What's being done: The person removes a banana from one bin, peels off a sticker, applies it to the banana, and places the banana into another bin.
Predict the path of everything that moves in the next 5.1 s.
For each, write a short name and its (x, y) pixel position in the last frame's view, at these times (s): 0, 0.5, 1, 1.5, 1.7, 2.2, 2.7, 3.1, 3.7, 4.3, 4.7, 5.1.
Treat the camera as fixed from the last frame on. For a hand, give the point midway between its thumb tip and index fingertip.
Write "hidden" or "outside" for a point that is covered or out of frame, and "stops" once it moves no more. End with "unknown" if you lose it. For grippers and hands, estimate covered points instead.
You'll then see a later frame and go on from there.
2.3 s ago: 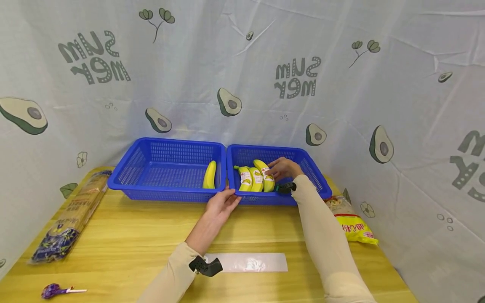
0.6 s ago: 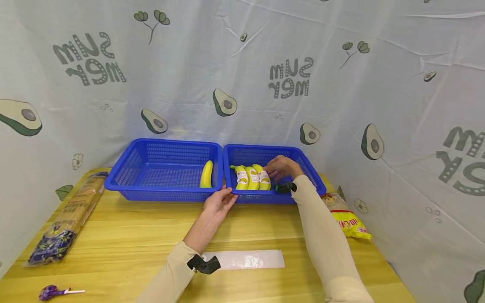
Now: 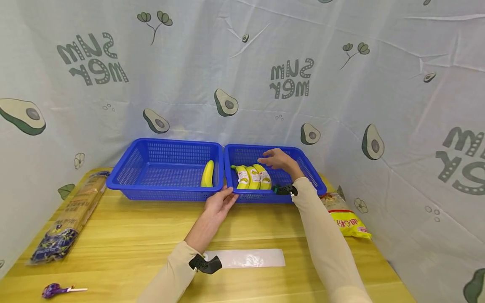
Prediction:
yellow banana: (208, 173) (208, 173) (208, 173) (208, 173) (208, 173) (205, 174) (183, 183) (181, 183) (181, 182) (181, 182) (183, 181) (184, 175)
left hand: (239, 188) (233, 190) (219, 192) (191, 190) (178, 189) (156, 187) (154, 189) (156, 188) stops
right hand: (270, 158) (246, 146) (221, 148) (209, 154) (209, 154) (209, 151) (193, 166) (201, 172) (197, 177) (197, 182) (197, 180) (197, 172)

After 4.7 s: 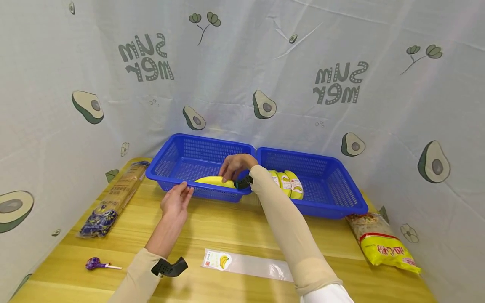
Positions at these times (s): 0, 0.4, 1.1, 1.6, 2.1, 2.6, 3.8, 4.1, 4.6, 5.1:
yellow banana: (215, 180) (217, 174) (224, 166) (230, 167) (241, 180) (252, 195) (255, 222) (254, 226) (253, 231) (253, 233)
left hand: (192, 184) (192, 184) (191, 185) (192, 185) (192, 186) (191, 185) (192, 185) (195, 184) (214, 201) (225, 222)
right hand: (229, 180) (230, 172) (238, 162) (245, 162) (257, 176) (267, 192) (272, 221) (270, 224) (269, 227) (269, 230)

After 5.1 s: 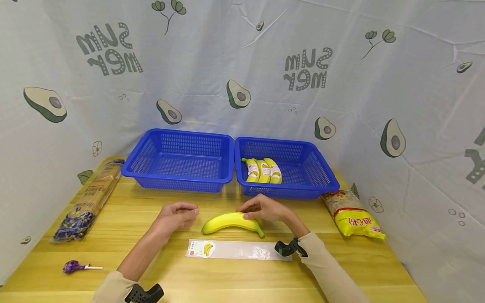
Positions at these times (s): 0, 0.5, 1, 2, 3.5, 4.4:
white sticker with banana picture: (202, 248) (202, 248) (202, 249) (205, 246) (237, 222) (239, 223)
white sticker backing strip: (239, 250) (239, 250) (239, 249) (242, 250) (264, 222) (261, 216)
left hand: (205, 212) (206, 237) (202, 249) (203, 248) (238, 220) (237, 222)

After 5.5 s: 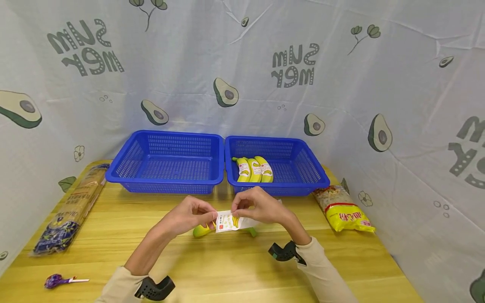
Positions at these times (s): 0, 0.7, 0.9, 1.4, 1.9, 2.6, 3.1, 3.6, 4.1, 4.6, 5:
white sticker backing strip: (253, 219) (254, 220) (253, 226) (251, 248) (252, 263) stops
left hand: (226, 221) (225, 225) (223, 228) (219, 247) (220, 256) (228, 227) (227, 218) (225, 218) stops

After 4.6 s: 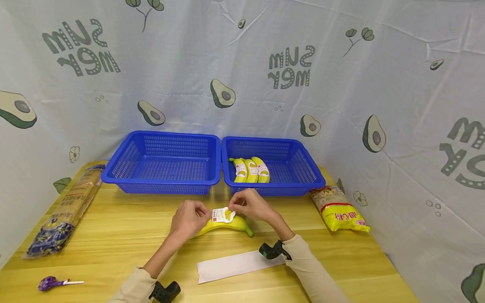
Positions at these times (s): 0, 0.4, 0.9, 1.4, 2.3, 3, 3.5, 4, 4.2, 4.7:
yellow banana: (222, 222) (222, 222) (222, 222) (222, 222) (222, 221) (222, 221) (225, 221) (230, 219) (236, 217) (245, 211)
white sticker with banana picture: (223, 215) (223, 217) (224, 216) (222, 218) (221, 219) (220, 219) (222, 219) (229, 218) (235, 216) (246, 209)
left hand: (217, 217) (220, 216) (224, 220) (225, 220) (223, 220) (222, 223) (222, 223) (227, 216) (227, 214) (223, 203)
right hand: (238, 211) (238, 212) (237, 213) (232, 215) (233, 220) (233, 220) (230, 216) (234, 214) (239, 212) (246, 201)

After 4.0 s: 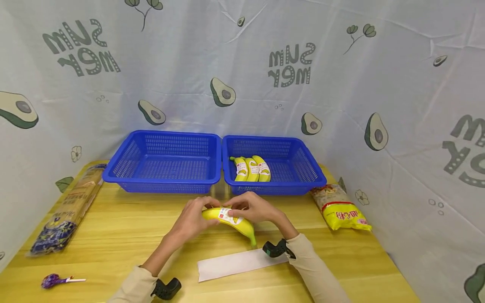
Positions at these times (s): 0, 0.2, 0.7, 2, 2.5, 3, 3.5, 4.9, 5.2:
yellow banana: (230, 218) (236, 216) (245, 210) (257, 175) (266, 163) (268, 150) (268, 145) (269, 153) (270, 158)
white sticker with banana picture: (230, 217) (235, 215) (246, 208) (259, 175) (267, 163) (269, 148) (269, 144) (271, 152) (273, 156)
left hand: (228, 216) (228, 213) (224, 202) (237, 185) (236, 182) stops
right hand: (234, 213) (239, 211) (247, 200) (265, 166) (273, 154) (276, 140) (276, 137) (278, 147) (279, 151)

